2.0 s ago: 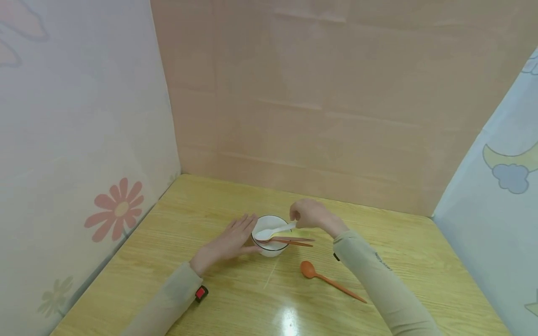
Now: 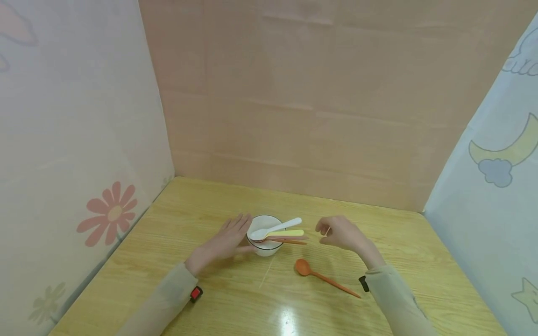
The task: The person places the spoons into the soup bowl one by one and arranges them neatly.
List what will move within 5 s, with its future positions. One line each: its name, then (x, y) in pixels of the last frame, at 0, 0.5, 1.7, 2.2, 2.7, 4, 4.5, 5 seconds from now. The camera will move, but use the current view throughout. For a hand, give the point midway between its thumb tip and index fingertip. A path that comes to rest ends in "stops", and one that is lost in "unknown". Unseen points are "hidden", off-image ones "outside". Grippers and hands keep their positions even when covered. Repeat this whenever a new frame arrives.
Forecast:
orange plastic spoon: (324, 278) (324, 278) (324, 278) (324, 278) (324, 278) (324, 273) (334, 262) (339, 254)
right hand: (323, 241) (330, 254) (336, 279) (334, 285) (333, 287) (335, 283) (345, 271) (350, 263)

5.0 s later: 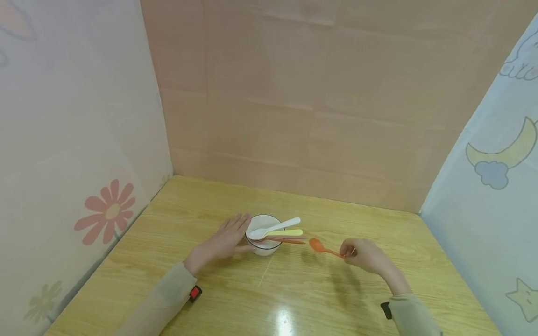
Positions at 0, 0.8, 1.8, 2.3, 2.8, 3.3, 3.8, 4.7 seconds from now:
orange plastic spoon: (337, 254) (336, 237) (313, 225) (303, 223) (293, 223) (287, 223) (281, 225) (278, 227)
right hand: (349, 263) (348, 245) (325, 229) (315, 227) (306, 225) (299, 225) (294, 227) (289, 229)

